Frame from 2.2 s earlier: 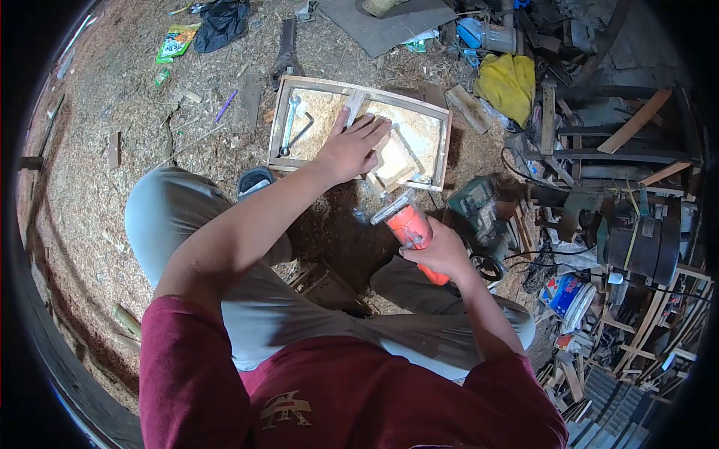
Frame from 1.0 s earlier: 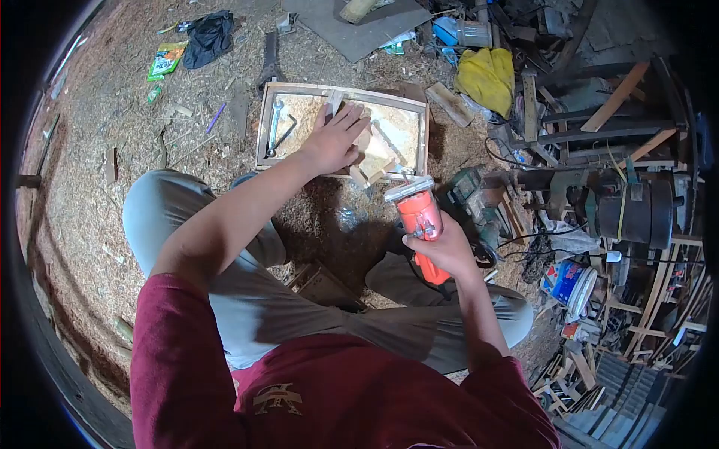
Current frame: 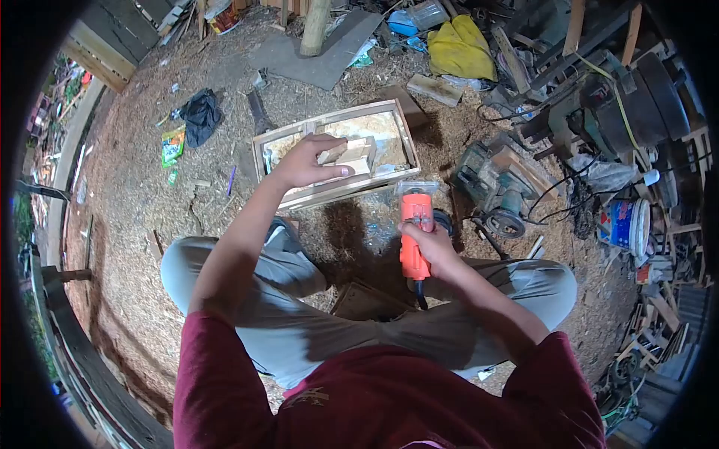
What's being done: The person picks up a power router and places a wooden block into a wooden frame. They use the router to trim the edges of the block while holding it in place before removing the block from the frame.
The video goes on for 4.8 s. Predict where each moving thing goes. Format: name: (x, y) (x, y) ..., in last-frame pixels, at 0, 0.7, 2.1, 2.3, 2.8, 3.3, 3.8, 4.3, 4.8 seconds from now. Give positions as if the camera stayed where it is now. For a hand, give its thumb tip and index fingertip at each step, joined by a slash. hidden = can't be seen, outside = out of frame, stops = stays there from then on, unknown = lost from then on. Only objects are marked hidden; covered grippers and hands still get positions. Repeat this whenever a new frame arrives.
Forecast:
orange trim router: (417, 224) (406, 227) (392, 226) stops
left hand: (346, 174)/(344, 144) (351, 180)/(341, 137) (353, 195)/(343, 144) stops
right hand: (401, 227)/(406, 227) (389, 234)/(396, 226) (376, 236)/(386, 229) (378, 236)/(396, 223) (379, 233)/(402, 217) stops

